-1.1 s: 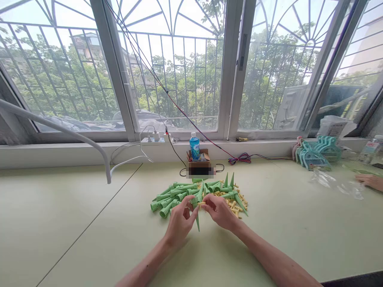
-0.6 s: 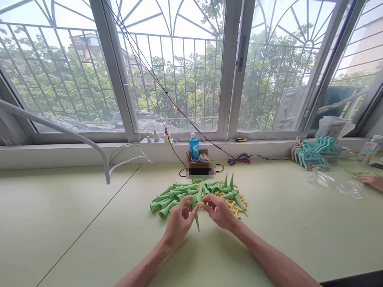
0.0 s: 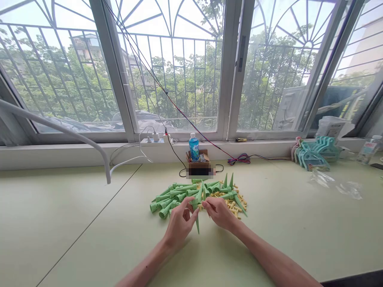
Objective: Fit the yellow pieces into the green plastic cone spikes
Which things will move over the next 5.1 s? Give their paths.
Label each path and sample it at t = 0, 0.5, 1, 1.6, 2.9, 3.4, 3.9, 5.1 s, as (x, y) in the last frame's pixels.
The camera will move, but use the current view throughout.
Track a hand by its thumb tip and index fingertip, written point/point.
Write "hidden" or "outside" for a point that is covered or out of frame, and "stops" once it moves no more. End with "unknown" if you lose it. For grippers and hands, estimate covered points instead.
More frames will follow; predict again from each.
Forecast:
right hand: (203, 202)/(209, 214) (202, 204)/(203, 209) (203, 202)/(207, 215) (202, 203)/(205, 211) (202, 206)/(203, 209) (201, 205)/(203, 208) (202, 204)/(207, 213) (200, 207)/(203, 211)

